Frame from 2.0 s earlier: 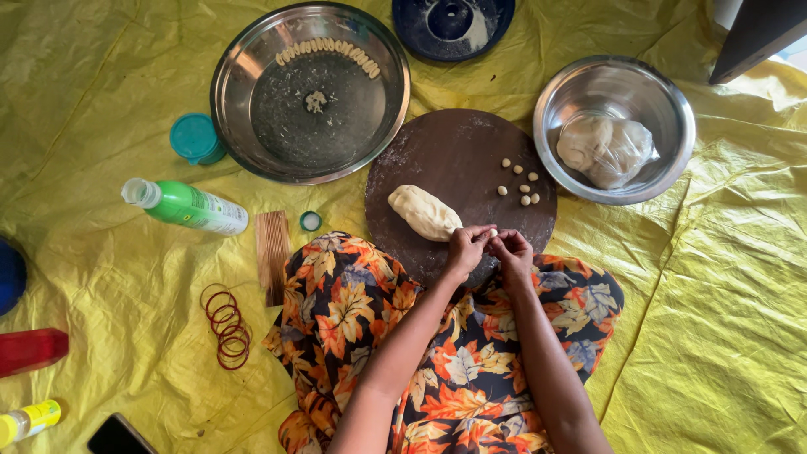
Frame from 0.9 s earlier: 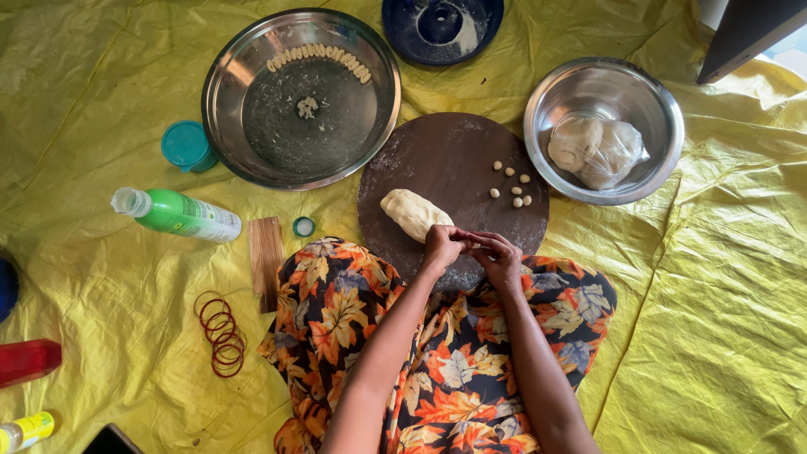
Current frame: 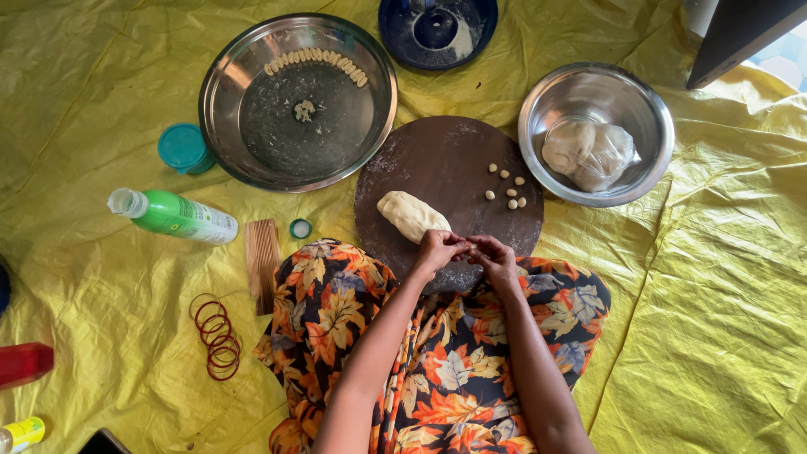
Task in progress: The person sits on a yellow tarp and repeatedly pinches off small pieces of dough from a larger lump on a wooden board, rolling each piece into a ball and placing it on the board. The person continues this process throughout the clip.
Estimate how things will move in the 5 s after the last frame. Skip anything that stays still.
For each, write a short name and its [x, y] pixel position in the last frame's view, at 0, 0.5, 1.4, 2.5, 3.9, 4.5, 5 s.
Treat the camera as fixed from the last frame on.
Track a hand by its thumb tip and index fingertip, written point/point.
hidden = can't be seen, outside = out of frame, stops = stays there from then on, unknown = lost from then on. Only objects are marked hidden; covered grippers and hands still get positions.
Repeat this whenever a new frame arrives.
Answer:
small dough ball: [470, 250] [474, 248] [474, 248] [470, 246] [526, 224] stops
left hand: [468, 244]/[466, 245] [470, 252]/[467, 246] [472, 249]/[469, 244] [469, 249]/[463, 249] [439, 234]/[433, 228] stops
right hand: [470, 250]/[469, 238] [477, 240]/[475, 246] [476, 241]/[473, 245] [474, 244]/[471, 238] [535, 221]/[525, 216] [536, 222]/[526, 216] [529, 219]/[528, 210]

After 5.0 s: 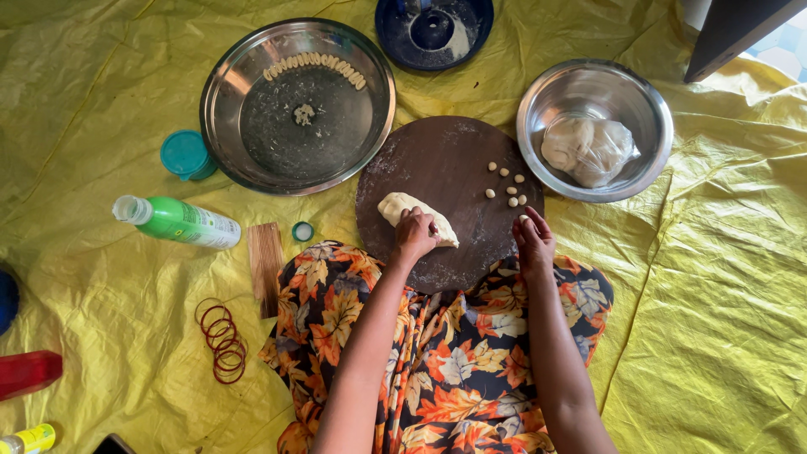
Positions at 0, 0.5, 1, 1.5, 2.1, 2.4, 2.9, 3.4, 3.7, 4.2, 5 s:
small dough ball: [523, 219] [525, 227] [497, 219] stops
small dough piece: hidden hidden hidden hidden hidden hidden hidden hidden [452, 280] [472, 244] [484, 240]
left hand: [439, 238]/[433, 230] [440, 238]/[430, 230] [442, 233]/[432, 229] [441, 229]/[432, 230] [430, 211]/[431, 223] [433, 237]/[433, 222] [445, 242]/[435, 223] [440, 242]/[431, 220] [441, 244]/[431, 223] [430, 239]/[421, 225] [433, 225]/[433, 227]
right hand: [528, 219]/[527, 210] [527, 217]/[526, 220] [495, 238]/[496, 219] [441, 238]/[440, 228] [438, 238]/[442, 230] [451, 234]/[453, 223] [449, 251]/[458, 235] [449, 255]/[458, 261] [448, 285]/[446, 283] [483, 243]/[473, 246] [501, 238]/[493, 248]

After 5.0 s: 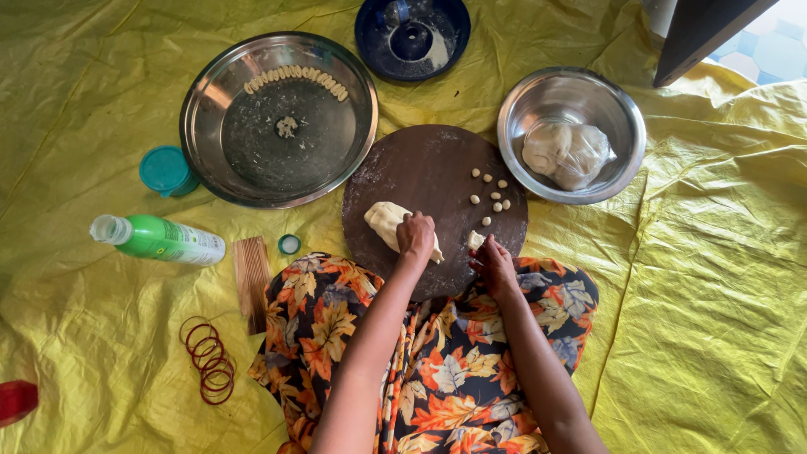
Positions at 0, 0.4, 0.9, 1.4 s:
small dough piece: [475, 240] [480, 236] [464, 244] [463, 253]
left hand: [424, 226]/[424, 228] [419, 226]/[412, 222] [464, 240]/[464, 232] [463, 245]/[458, 243]
right hand: [491, 237]/[484, 247] [495, 234]/[483, 239] [476, 246]/[471, 243] [465, 253]/[461, 243]

